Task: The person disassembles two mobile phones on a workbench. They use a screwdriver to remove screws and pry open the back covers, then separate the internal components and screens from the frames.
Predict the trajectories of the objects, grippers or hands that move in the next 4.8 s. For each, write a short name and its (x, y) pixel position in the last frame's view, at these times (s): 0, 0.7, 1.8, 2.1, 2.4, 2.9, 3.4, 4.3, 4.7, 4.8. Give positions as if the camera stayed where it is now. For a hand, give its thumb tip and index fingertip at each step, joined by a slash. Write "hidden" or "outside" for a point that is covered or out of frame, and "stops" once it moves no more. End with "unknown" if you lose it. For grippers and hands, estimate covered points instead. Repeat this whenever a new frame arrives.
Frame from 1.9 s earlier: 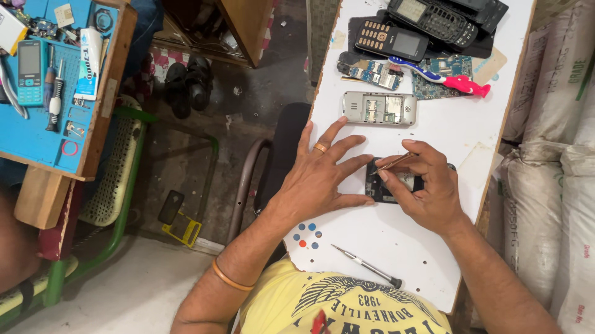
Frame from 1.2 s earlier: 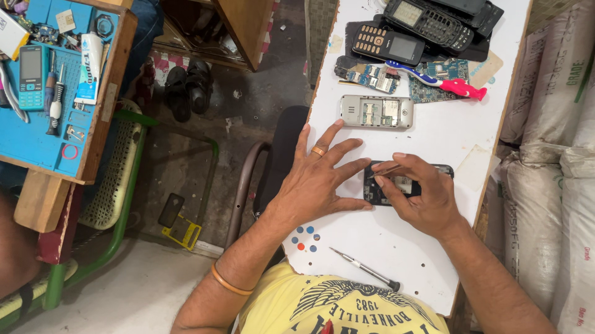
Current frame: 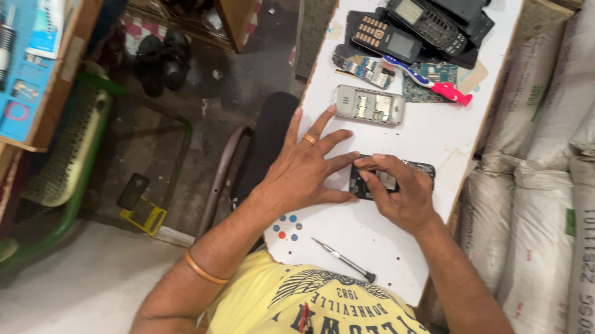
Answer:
black smartphone body: (392, 181) (392, 181) (392, 180) (392, 181) (392, 181) (399, 183) (406, 184) (357, 183) stops
copper precision screwdriver: (370, 164) (373, 163) (375, 160) (372, 162) (384, 158) (417, 157) (506, 201) (455, 195) (420, 166) (418, 165)
left hand: (353, 204)/(354, 158) (352, 205)/(351, 160) (353, 205)/(351, 161) (353, 205)/(352, 161) (353, 205)/(352, 161) (378, 182)/(374, 171) (396, 176)/(386, 152) (354, 219)/(373, 169) (361, 217)/(373, 166) (361, 216)/(373, 166)
right hand: (364, 175)/(377, 157) (361, 175)/(382, 149) (360, 174)/(383, 146) (357, 176)/(381, 150) (369, 172)/(398, 140) (393, 169)/(445, 137) (479, 200)/(546, 195) (431, 203)/(487, 181) (404, 177)/(445, 147) (401, 174)/(440, 145)

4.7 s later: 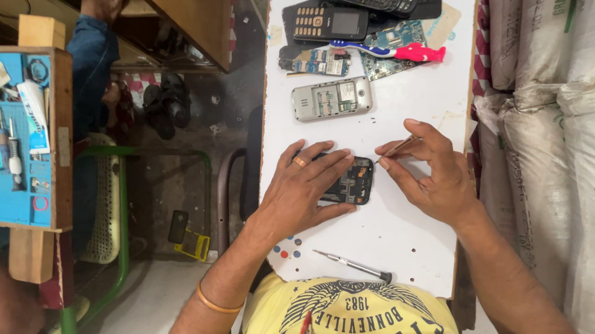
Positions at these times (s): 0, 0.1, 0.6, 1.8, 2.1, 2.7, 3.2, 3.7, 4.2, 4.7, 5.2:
black smartphone body: (338, 180) (338, 180) (338, 180) (336, 177) (337, 178) (338, 178) (336, 179) (337, 178) (337, 178) (337, 178) (326, 178)
copper precision screwdriver: (396, 148) (393, 146) (387, 148) (378, 156) (376, 156) (375, 158) (376, 159) (383, 153) (382, 153) (392, 149) (398, 150)
left hand: (353, 212)/(351, 159) (352, 211)/(351, 158) (353, 211)/(350, 158) (355, 212)/(339, 156) (354, 212)/(338, 156) (353, 211)/(338, 157) (354, 211)/(339, 156) (356, 212)/(340, 155) (356, 212)/(339, 156) (356, 212)/(340, 155) (372, 171)/(366, 157)
right hand: (386, 161)/(411, 122) (383, 159)/(405, 122) (377, 159)/(398, 125) (370, 164)/(386, 144) (372, 165)/(384, 148) (372, 165)/(387, 146) (371, 165)/(385, 145) (374, 162)/(392, 138) (374, 163)/(390, 138) (384, 155)/(408, 126) (388, 162)/(419, 132)

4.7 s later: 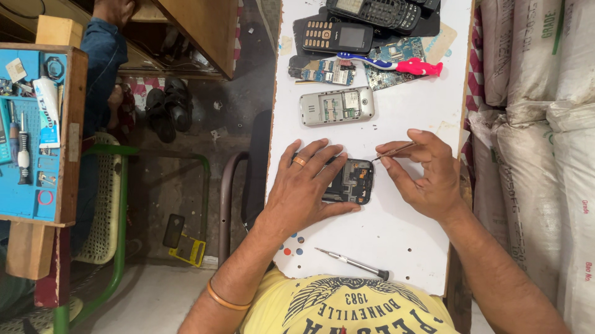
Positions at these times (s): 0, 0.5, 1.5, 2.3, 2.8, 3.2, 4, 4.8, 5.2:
black smartphone body: (340, 180) (330, 179) (327, 177) (329, 170) (353, 151) (326, 154) (292, 161) (304, 172) (304, 181)
copper precision screwdriver: (394, 152) (400, 154) (416, 150) (394, 166) (407, 164) stops
left hand: (358, 213)/(343, 158) (374, 173)/(369, 160) (341, 202)/(321, 157) (327, 163)/(327, 141) (336, 160)/(335, 147) (311, 153)/(319, 141) (283, 148)/(319, 152) (285, 149)/(331, 161) (276, 179)/(339, 156)
right hand: (386, 159)/(410, 131) (390, 165)/(420, 136) (400, 161)/(440, 121) (376, 168)/(382, 162) (384, 164)/(389, 157) (384, 164)/(387, 158) (383, 166)/(386, 159) (392, 158)/(385, 151) (389, 161)/(383, 153)

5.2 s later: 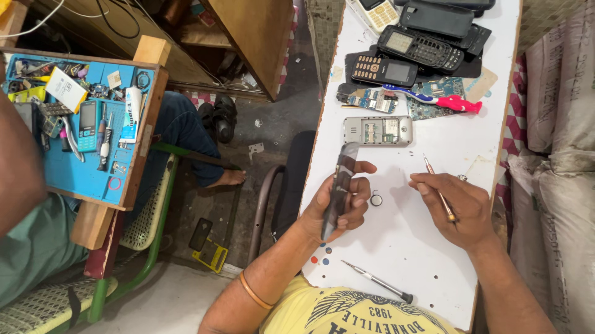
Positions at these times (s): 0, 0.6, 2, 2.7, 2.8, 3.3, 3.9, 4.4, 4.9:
black smartphone body: (339, 191) (300, 176) (366, 213) (379, 235) (379, 232) (381, 212) (370, 213) (368, 200) (349, 180)
copper precision screwdriver: (440, 190) (395, 206) (436, 226) (442, 223) (442, 221) (451, 206) (460, 207) (454, 216) (430, 227)
small round phone speaker: (376, 199) (377, 180) (377, 171) stops
left hand: (315, 185)/(373, 173) (272, 168)/(321, 142) (369, 238)/(381, 188) (373, 253)/(395, 211) (374, 248)/(394, 207) (395, 238)/(378, 175) (367, 203)/(367, 184) (359, 197)/(357, 173) (342, 184)/(325, 150)
right hand: (421, 183)/(416, 175) (391, 219)/(379, 206) (408, 242)/(417, 230) (416, 234)/(427, 227) (416, 230)/(427, 223) (426, 209)/(433, 201) (452, 203)/(436, 186) (450, 211)/(432, 202) (412, 223)/(409, 211)

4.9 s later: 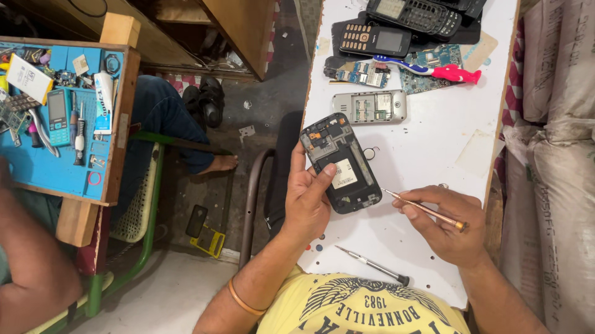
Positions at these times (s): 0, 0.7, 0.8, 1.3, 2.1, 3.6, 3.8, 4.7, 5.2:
black smartphone body: (340, 163) (349, 170) (349, 172) (333, 159) (343, 159) (343, 171) (342, 169) (348, 170) (347, 166)
copper precision screwdriver: (427, 210) (428, 203) (425, 201) (423, 210) (404, 231) (407, 232) (405, 232) (404, 236) (414, 221)
left hand: (333, 168)/(314, 132) (343, 180)/(338, 153) (343, 179)/(340, 155) (330, 167)/(319, 139) (349, 172)/(333, 135) (306, 146)/(350, 145) (306, 144)/(348, 144) (336, 149)/(361, 143) (336, 149)/(371, 146)
right hand: (408, 207)/(404, 194) (408, 202)/(404, 191) (409, 201)/(403, 192) (405, 204)/(405, 193) (381, 223)/(386, 215) (384, 223)/(389, 217) (384, 226)/(389, 217) (382, 226)/(382, 218) (391, 222)/(387, 211)

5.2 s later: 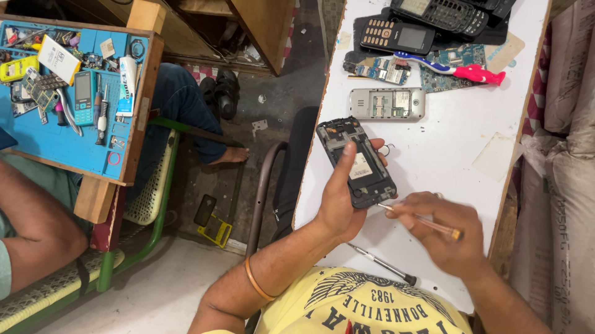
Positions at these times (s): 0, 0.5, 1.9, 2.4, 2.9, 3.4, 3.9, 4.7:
black smartphone body: (357, 163) (362, 165) (402, 159) (417, 150) (426, 148) (437, 142) (440, 140) (401, 159)
copper precision screwdriver: (421, 220) (419, 230) (429, 203) (451, 190) hidden hidden hidden (458, 198)
clear phone front glass panel: hidden hidden (392, 157) (381, 154) (355, 147) (334, 147) (352, 162) hidden
left hand: (347, 145)/(382, 144) (351, 149)/(386, 149) (416, 201)/(382, 136) (397, 189)/(365, 125) (369, 182)/(345, 114) (323, 168)/(349, 127) (332, 169)/(352, 149) (366, 164)/(370, 140)
right hand: (398, 220)/(394, 208) (396, 222)/(395, 211) (415, 206)/(426, 184) (438, 192)/(446, 172) (479, 179)/(466, 166) (490, 172)/(474, 167) (489, 173)/(476, 167) (437, 193)/(433, 171)

